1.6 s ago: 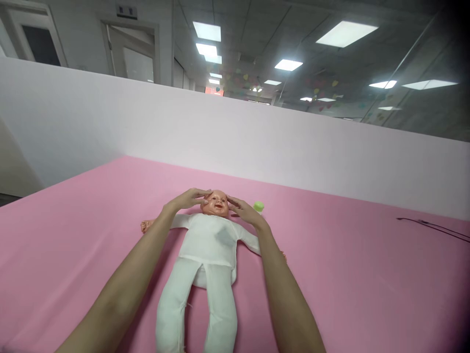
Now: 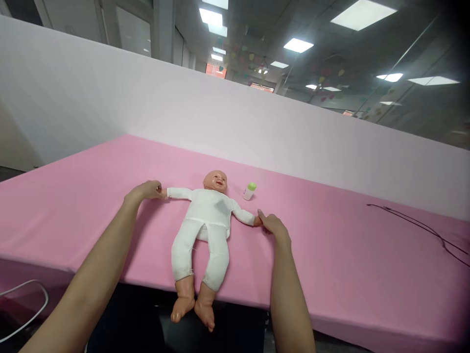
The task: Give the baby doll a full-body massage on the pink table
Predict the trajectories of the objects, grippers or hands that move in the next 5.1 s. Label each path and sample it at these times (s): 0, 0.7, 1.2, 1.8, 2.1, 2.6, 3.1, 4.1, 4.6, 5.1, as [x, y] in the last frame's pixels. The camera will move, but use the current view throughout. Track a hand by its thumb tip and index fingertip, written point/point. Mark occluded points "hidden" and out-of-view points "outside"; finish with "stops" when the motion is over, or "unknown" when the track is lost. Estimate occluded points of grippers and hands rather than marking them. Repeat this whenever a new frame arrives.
left hand: [166, 200]/[159, 195] [198, 201]/[200, 198] [180, 175]/[178, 182] [200, 206]/[206, 201] [184, 180]/[182, 181] [196, 201]/[201, 200] [177, 180]/[173, 182] [172, 178]/[170, 183] [201, 205]/[204, 202] [176, 178]/[173, 181]
right hand: [258, 210]/[261, 224] [227, 210]/[224, 204] [249, 197]/[250, 200] [220, 215]/[218, 207] [249, 196]/[247, 198] [224, 213]/[219, 206] [249, 197]/[250, 201] [249, 196]/[249, 199] [219, 218]/[218, 208] [249, 196]/[248, 196]

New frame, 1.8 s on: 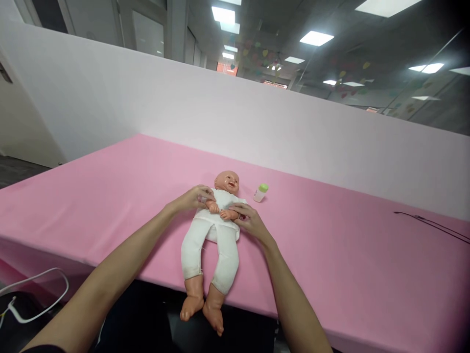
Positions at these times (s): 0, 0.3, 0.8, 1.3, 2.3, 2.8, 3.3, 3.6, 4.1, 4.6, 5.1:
left hand: [211, 206]/[217, 201] [194, 180]/[193, 181] [206, 201]/[211, 200] [188, 180]/[184, 182] [183, 177]/[181, 182] [211, 205]/[214, 203] [187, 178]/[184, 180] [209, 206]/[212, 202] [185, 175]/[183, 181] [209, 203]/[210, 198] [173, 183]/[171, 190]
right hand: [231, 217]/[228, 208] [261, 198]/[259, 200] [235, 215]/[230, 207] [261, 199]/[261, 203] [261, 198]/[261, 201] [230, 220]/[228, 210] [261, 198]/[260, 198] [230, 220]/[229, 210] [261, 198]/[260, 202] [231, 219]/[230, 209] [271, 210]/[270, 210]

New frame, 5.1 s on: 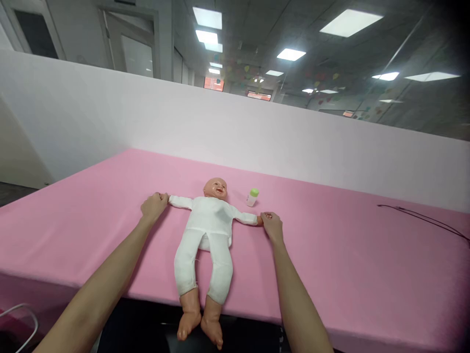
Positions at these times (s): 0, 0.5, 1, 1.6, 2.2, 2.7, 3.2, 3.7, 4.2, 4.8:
left hand: [165, 195]/[163, 202] [213, 184]/[215, 183] [247, 178]/[255, 189] [213, 185]/[236, 187] [196, 199]/[221, 193] [201, 184]/[223, 189] [192, 197]/[196, 192] [211, 218]/[217, 207] [205, 210]/[207, 212] [199, 207]/[200, 201]
right hand: [262, 214]/[262, 214] [270, 207]/[265, 208] [257, 199]/[252, 188] [220, 196]/[226, 178] [181, 221]/[190, 190] [203, 211]/[207, 193] [238, 207]/[234, 203] [217, 215]/[214, 209] [228, 211]/[224, 207] [230, 211]/[228, 207]

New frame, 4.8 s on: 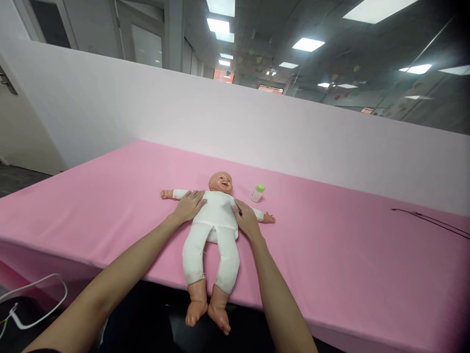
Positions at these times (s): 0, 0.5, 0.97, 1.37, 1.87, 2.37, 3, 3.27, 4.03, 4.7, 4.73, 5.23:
left hand: [204, 199]/[206, 194] [205, 199]/[205, 189] [196, 199]/[190, 192] [182, 200]/[175, 186] [192, 184]/[188, 186] [206, 182]/[201, 187] [193, 210]/[198, 208] [205, 185]/[201, 186] unknown
right hand: [235, 205]/[233, 201] [233, 204]/[236, 197] [250, 206]/[252, 211] [262, 208]/[270, 214] [247, 202]/[252, 200] [238, 191]/[243, 200] [246, 218]/[246, 217] [240, 196]/[244, 200] [245, 209]/[245, 206] [248, 209]/[248, 205] [248, 211]/[248, 208] [247, 201]/[246, 197]

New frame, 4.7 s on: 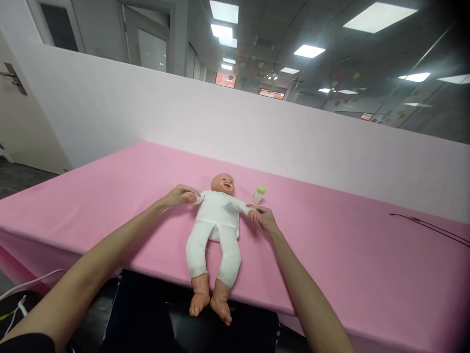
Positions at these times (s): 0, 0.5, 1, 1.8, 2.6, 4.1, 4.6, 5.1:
left hand: [195, 202]/[198, 197] [205, 191]/[204, 188] unknown
right hand: [248, 213]/[248, 209] [248, 203]/[247, 199] [251, 195]/[254, 198] [244, 211]/[245, 203] unknown

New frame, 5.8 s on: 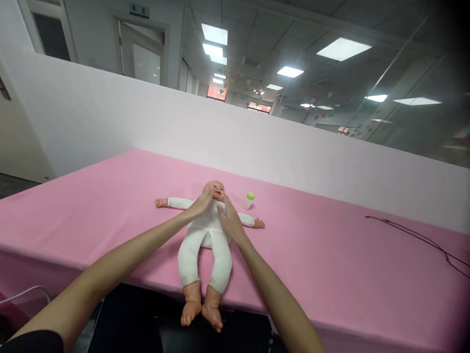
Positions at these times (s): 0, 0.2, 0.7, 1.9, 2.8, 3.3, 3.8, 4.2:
left hand: [214, 186]/[223, 191] [220, 214]/[219, 206] [212, 222]/[209, 209] [208, 215]/[200, 204] [177, 265]/[184, 257] [185, 307]/[195, 292] [199, 208]/[201, 211] [162, 273]/[167, 270]
right hand: [218, 203]/[223, 192] [209, 218]/[209, 204] [211, 224]/[215, 211] [216, 220]/[223, 210] [258, 217]/[264, 219] [255, 213]/[258, 223] [225, 209]/[226, 218] [260, 211]/[259, 217]

